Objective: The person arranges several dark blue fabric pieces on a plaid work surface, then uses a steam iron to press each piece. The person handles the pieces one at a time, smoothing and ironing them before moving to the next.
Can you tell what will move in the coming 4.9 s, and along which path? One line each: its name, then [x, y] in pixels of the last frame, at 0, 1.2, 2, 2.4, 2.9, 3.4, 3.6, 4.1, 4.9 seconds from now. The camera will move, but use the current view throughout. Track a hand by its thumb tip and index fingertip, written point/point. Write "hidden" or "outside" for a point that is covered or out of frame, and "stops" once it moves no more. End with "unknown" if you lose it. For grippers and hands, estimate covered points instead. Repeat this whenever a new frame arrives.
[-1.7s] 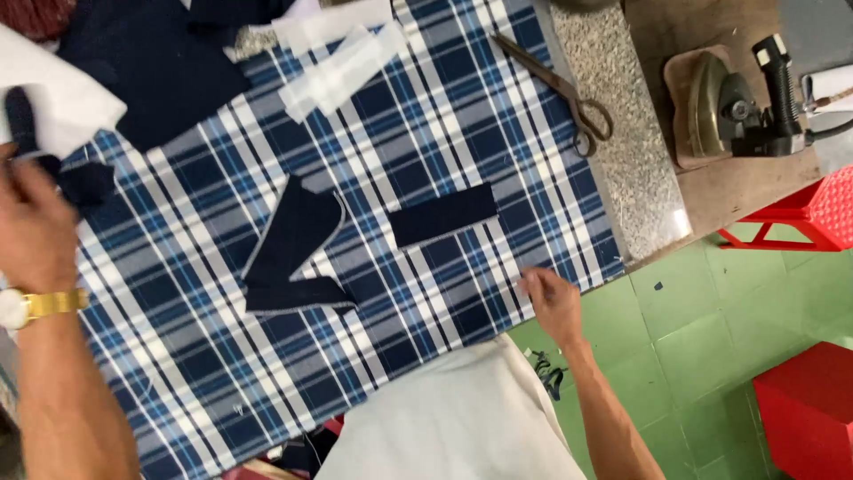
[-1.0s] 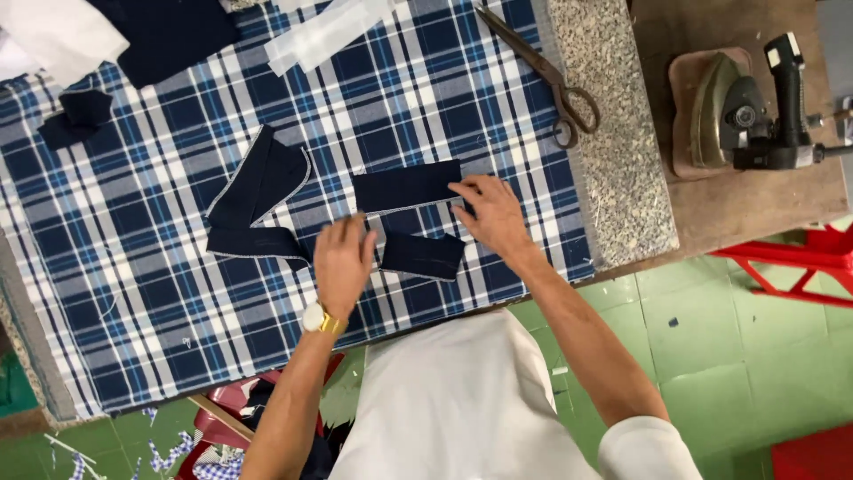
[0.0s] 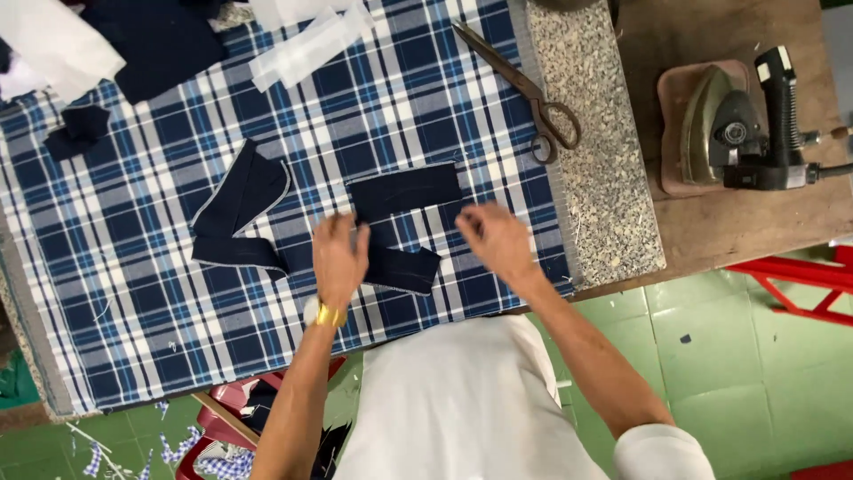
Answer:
navy rectangular fabric piece: [405, 191] [405, 191] [405, 191] [405, 191] [409, 210] stops
navy rectangular fabric piece: [400, 269] [417, 238] [418, 254] [426, 258] stops
left hand: [363, 223]/[353, 212] [370, 251]/[361, 238] [406, 302]/[398, 274] [408, 293]/[395, 259] [398, 264]/[374, 227] [402, 250]/[375, 217] [396, 250]/[370, 219] [365, 259]/[344, 233] [354, 369]/[355, 360]
right hand: [457, 216]/[462, 210] [478, 217]/[483, 213] [455, 273]/[460, 248] [455, 260]/[456, 240] [442, 245]/[444, 214] [428, 235]/[432, 199] [431, 231]/[436, 199] stops

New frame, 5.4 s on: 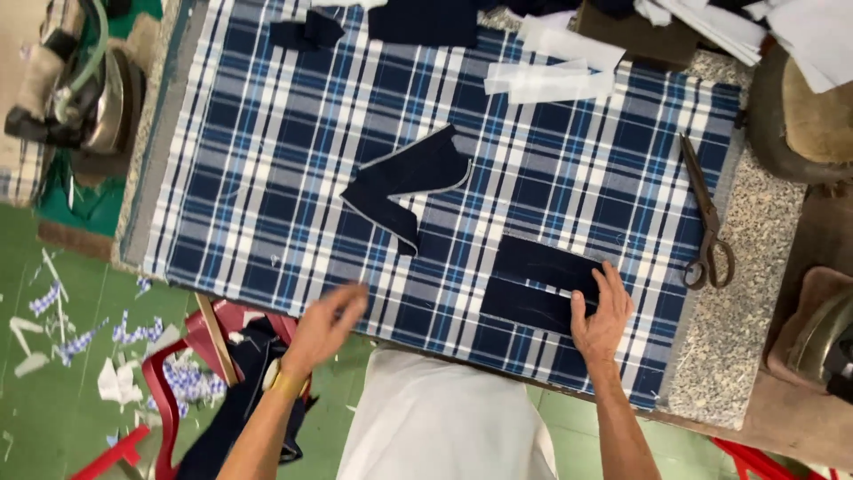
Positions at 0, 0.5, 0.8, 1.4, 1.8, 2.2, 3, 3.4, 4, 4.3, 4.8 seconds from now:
curved navy strip with pointed end: [385, 215] [385, 215] [393, 216] [347, 199] stops
navy strip with rounded end: [435, 171] [435, 171] [435, 171] [407, 188] [453, 240] [527, 291] [586, 260] [575, 216] [563, 211] stops
left hand: [369, 307]/[371, 290] [393, 202]/[382, 172] [381, 197]/[374, 173] [348, 227]/[350, 214] [446, 273]/[447, 272] [533, 294]/[528, 282] [583, 277]/[579, 275] [536, 200]/[534, 200] [507, 220]/[495, 203] [499, 229]/[486, 213] [498, 251]/[485, 230]
right hand: [574, 289]/[591, 269] [520, 237]/[540, 216] [435, 218]/[437, 191] [428, 205]/[432, 205] [464, 266]/[465, 269] [533, 302]/[539, 295] [622, 262]/[623, 249] [624, 237]/[629, 231] [608, 252]/[622, 237] [585, 260]/[596, 246] [586, 291]/[595, 278]

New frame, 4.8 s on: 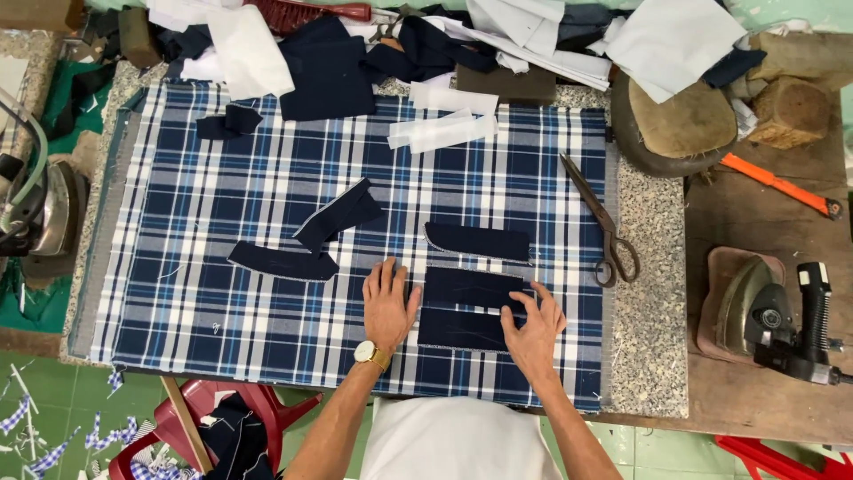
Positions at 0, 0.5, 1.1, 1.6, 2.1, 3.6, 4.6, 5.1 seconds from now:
tapered navy fabric piece: [332, 217] [332, 217] [332, 217] [332, 217] [335, 214] [397, 299] [390, 301] [386, 301]
left hand: [419, 286]/[405, 269] [419, 289]/[405, 268] [411, 303]/[402, 279] [298, 276]/[287, 260] [306, 227]/[294, 219] [370, 288]/[372, 287] [347, 292]/[351, 288] [343, 289]/[347, 286]
right hand: [506, 308]/[511, 296] [529, 321]/[540, 302] [469, 331]/[474, 315] [388, 344]/[383, 338] [366, 335]/[368, 329] [427, 305]/[414, 300] [435, 299]/[431, 288] [435, 298]/[430, 287]

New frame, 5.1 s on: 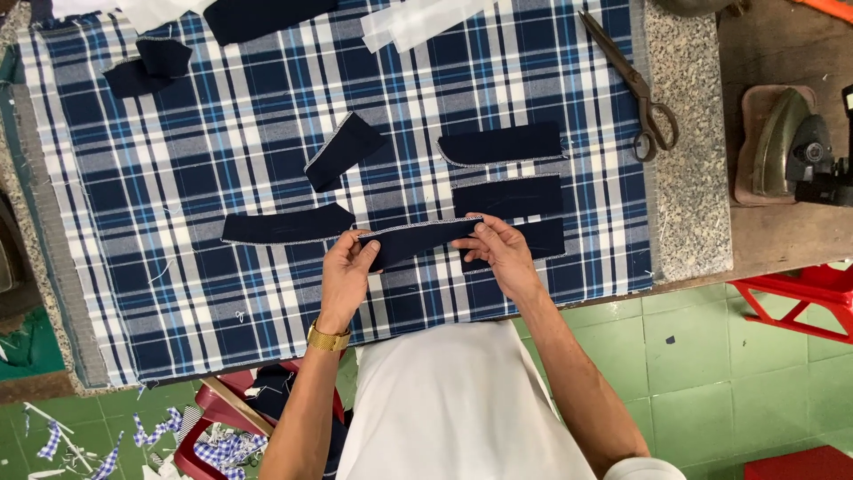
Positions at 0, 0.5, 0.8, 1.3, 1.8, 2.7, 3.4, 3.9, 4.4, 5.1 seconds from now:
tapered navy fabric piece: [417, 241] [415, 240] [416, 240] [414, 238] [416, 238] [404, 247] [321, 162] [251, 170] [203, 188] [382, 131]
tapered navy fabric piece: [344, 151] [344, 151] [344, 151] [344, 151] [344, 151] [344, 151] [352, 139] [330, 159] [256, 123] [409, 181]
left hand: [373, 243]/[375, 238] [365, 239]/[369, 235] [364, 238]/[369, 236] [367, 237]/[371, 236] [367, 237]/[370, 235] [351, 242]/[355, 240] [294, 171]/[293, 169] [234, 180]/[232, 180] [183, 198]/[183, 195] [365, 117]/[371, 109]
right hand: [477, 226]/[467, 215] [479, 225]/[468, 214] [480, 226]/[470, 215] [480, 227]/[471, 216] [483, 225]/[478, 215] [466, 232]/[461, 224] [381, 141]/[377, 123] [352, 148]/[357, 137] [291, 143]/[280, 122] [442, 196]/[426, 188]

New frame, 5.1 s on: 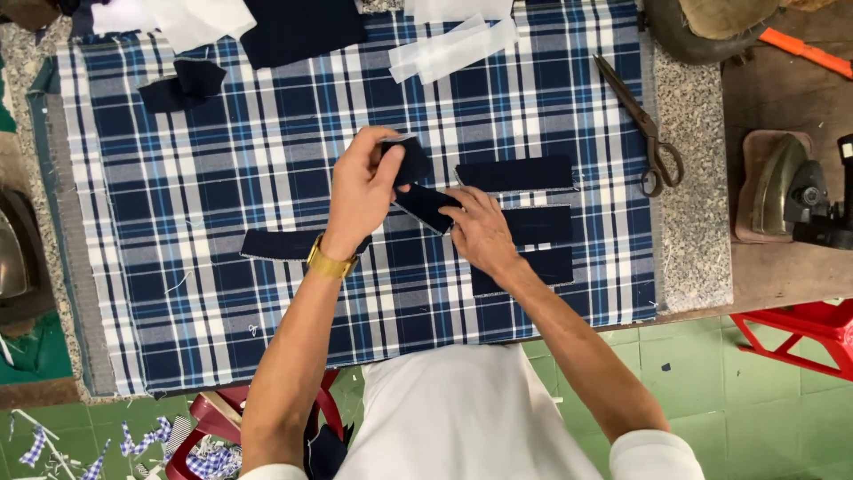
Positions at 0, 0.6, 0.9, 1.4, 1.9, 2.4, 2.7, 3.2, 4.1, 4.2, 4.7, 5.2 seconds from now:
tapered navy fabric piece: [407, 160] [406, 126] [406, 126] [400, 141] [386, 166] stops
tapered navy fabric piece: [425, 205] [410, 199] [405, 200] [408, 201] [402, 199] [399, 193] stops
left hand: [395, 148]/[401, 141] [389, 215]/[384, 189] [378, 204]/[365, 179] [389, 169]/[379, 139] [389, 229]/[382, 195] [411, 249]/[395, 212] [411, 246]/[396, 210] [410, 247]/[395, 210] [401, 244]/[385, 208] stops
right hand: [457, 222]/[441, 213] [435, 240]/[425, 218] [438, 200]/[431, 177] [429, 174]/[418, 148] [425, 222]/[417, 196] [427, 234]/[430, 202] [427, 232]/[432, 200] [427, 230]/[430, 200] [427, 230]/[427, 201] [427, 230]/[428, 201] [469, 224]/[472, 200] [599, 235]/[610, 220]

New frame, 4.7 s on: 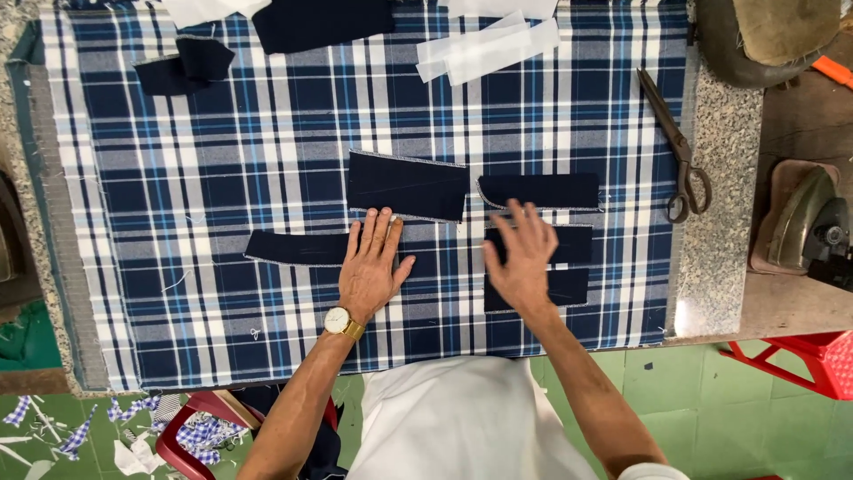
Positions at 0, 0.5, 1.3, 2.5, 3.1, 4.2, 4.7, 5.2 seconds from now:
left hand: [416, 256]/[400, 219] [413, 259]/[399, 226] [414, 276]/[406, 253] [449, 235]/[434, 197] [445, 238]/[430, 197] [436, 244]/[418, 202] [444, 280]/[433, 251] [442, 279]/[432, 252]
right hand: [487, 242]/[493, 218] [619, 261]/[632, 247] [619, 255]/[630, 244] [619, 258]/[633, 247] [618, 257]/[632, 246] [620, 258]/[633, 247] [624, 258]/[637, 248] [521, 266]/[507, 237]

